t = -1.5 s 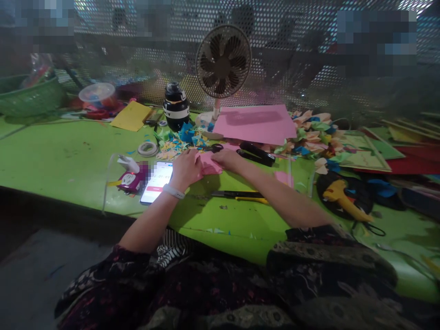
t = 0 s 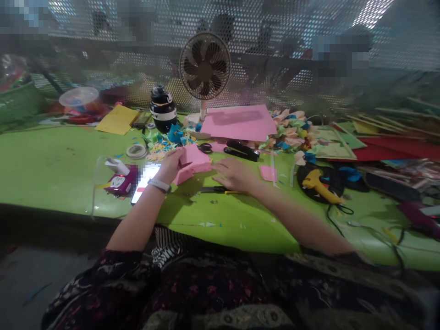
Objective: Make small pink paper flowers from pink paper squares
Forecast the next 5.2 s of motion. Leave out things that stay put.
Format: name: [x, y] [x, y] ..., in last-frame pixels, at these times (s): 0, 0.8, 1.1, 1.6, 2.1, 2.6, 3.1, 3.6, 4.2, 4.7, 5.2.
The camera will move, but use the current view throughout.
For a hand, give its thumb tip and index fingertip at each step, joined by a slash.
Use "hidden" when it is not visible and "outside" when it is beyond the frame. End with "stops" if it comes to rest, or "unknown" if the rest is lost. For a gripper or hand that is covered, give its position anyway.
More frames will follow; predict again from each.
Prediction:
yellow and black utility knife: [223, 191] [212, 160] [197, 158] [195, 165] [195, 165] [192, 163] [195, 158] stops
pink paper square: [192, 155] [184, 143] [184, 144] [188, 149] [208, 168] [214, 191] [215, 194] [216, 194] [213, 193] [234, 191] [229, 171]
left hand: [188, 148]/[186, 152] [175, 136]/[175, 140] [176, 138]/[177, 142] [184, 142]/[183, 147] [207, 160]/[205, 167] [216, 181]/[217, 188] [217, 182]/[217, 190] [216, 183]/[217, 190] [216, 182]/[215, 189] [241, 183]/[233, 191] [230, 163]/[226, 170]
right hand: [215, 178]/[209, 169] [220, 169]/[216, 163] [200, 163]/[198, 155] [206, 161]/[205, 159] [221, 167]/[216, 159] [200, 172]/[205, 167] [208, 161]/[205, 152] [204, 162]/[200, 154] [209, 140]/[207, 139] unknown

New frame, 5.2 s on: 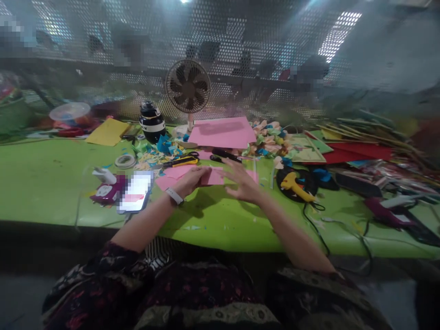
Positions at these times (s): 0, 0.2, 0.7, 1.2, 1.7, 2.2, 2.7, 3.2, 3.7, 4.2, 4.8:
pink paper square: [213, 176] [215, 176] [216, 177] [216, 177] [217, 176] [216, 176] [218, 176] [221, 172] [221, 174] [215, 168] [214, 174]
left hand: [213, 168]/[210, 174] [216, 171]/[213, 175] [222, 179]/[219, 179] [220, 178]/[221, 179] [220, 177]/[220, 177] [221, 180]/[217, 176] [219, 179]/[214, 176] [213, 173]/[208, 166] [219, 173]/[216, 178] [211, 168]/[209, 173] [217, 173]/[214, 177]
right hand: [225, 184]/[213, 170] [219, 183]/[214, 183] [222, 175]/[223, 177] [221, 177]/[224, 178] [223, 173]/[229, 172] [223, 174]/[227, 178] [218, 178]/[224, 183] [223, 174]/[227, 179] [217, 179]/[219, 181] [225, 176]/[224, 170] [224, 181]/[214, 176]

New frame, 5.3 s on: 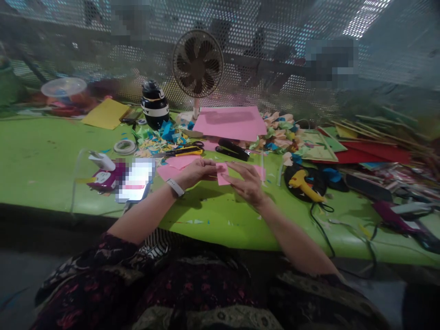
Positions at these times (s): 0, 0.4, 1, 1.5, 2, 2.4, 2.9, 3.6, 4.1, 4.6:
black-handled scissors: [195, 145] [195, 145] [195, 145] [195, 145] [195, 145] [195, 145] [195, 145] [195, 145] [197, 140] [222, 144]
pink paper square: [223, 173] [225, 170] [227, 170] [227, 172] [228, 176] [228, 176] [229, 173] [223, 172] [222, 172] [217, 162]
left hand: [224, 169]/[220, 171] [226, 172]/[223, 173] [226, 174]/[225, 174] [226, 172]/[227, 172] [229, 176]/[228, 177] [231, 178]/[225, 184] [229, 171]/[225, 176] [224, 170]/[219, 175] [224, 171]/[220, 175] [220, 162]/[215, 165]
right hand: [227, 180]/[219, 176] [227, 173]/[226, 174] [227, 173]/[230, 176] [227, 174]/[229, 175] [230, 170]/[233, 178] [229, 171]/[231, 179] [226, 171]/[223, 176] [207, 146]/[202, 145] [205, 145]/[201, 140] [226, 149]/[225, 143]

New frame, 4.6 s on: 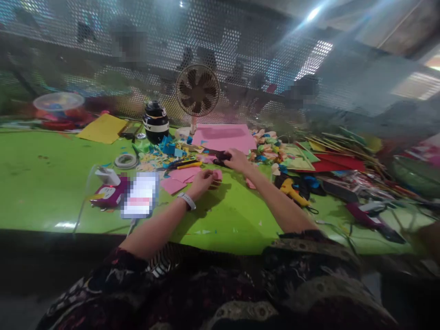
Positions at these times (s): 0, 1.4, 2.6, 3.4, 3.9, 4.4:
black-handled scissors: [221, 158] [240, 169] [229, 187] [229, 184] stops
right hand: [223, 162]/[222, 156] [241, 165]/[231, 174] [221, 191]/[223, 191] [224, 188]/[225, 191] stops

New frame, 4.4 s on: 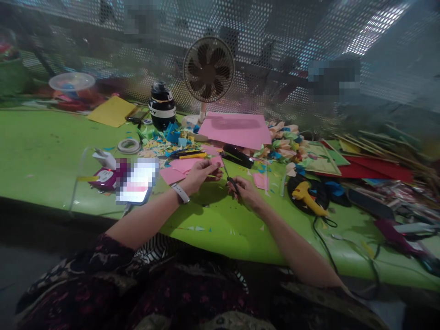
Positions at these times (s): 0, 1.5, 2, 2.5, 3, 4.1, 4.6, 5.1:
black-handled scissors: [230, 180] [230, 180] [230, 179] [231, 179] [230, 178] [232, 174] [228, 170] [229, 170]
left hand: [223, 163]/[217, 168] [220, 158]/[215, 165] [223, 162]/[218, 168] [222, 161]/[218, 166] [221, 160]/[216, 166] [219, 167]/[220, 159] [217, 169]/[220, 162] unknown
right hand: [226, 182]/[228, 187] [226, 184]/[228, 189] [226, 182]/[229, 188] [228, 182]/[230, 189] [228, 182]/[229, 189] [233, 181]/[233, 179] [233, 174]/[235, 173] [218, 176]/[214, 176]

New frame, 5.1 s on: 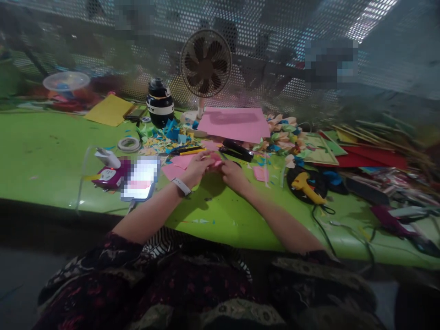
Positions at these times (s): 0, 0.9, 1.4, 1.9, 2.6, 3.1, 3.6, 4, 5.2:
pink paper square: [216, 161] [219, 172] [220, 175] [222, 183] stops
small folded pink paper square: [261, 173] [261, 173] [262, 172] [247, 164] [230, 165] stops
right hand: [219, 171]/[215, 171] [260, 173]/[262, 178] [258, 172]/[259, 175] [246, 159]/[246, 164] [230, 175]/[224, 167] [234, 167]/[234, 168] [233, 168]/[235, 169] [233, 168]/[235, 169] [232, 168]/[234, 176]

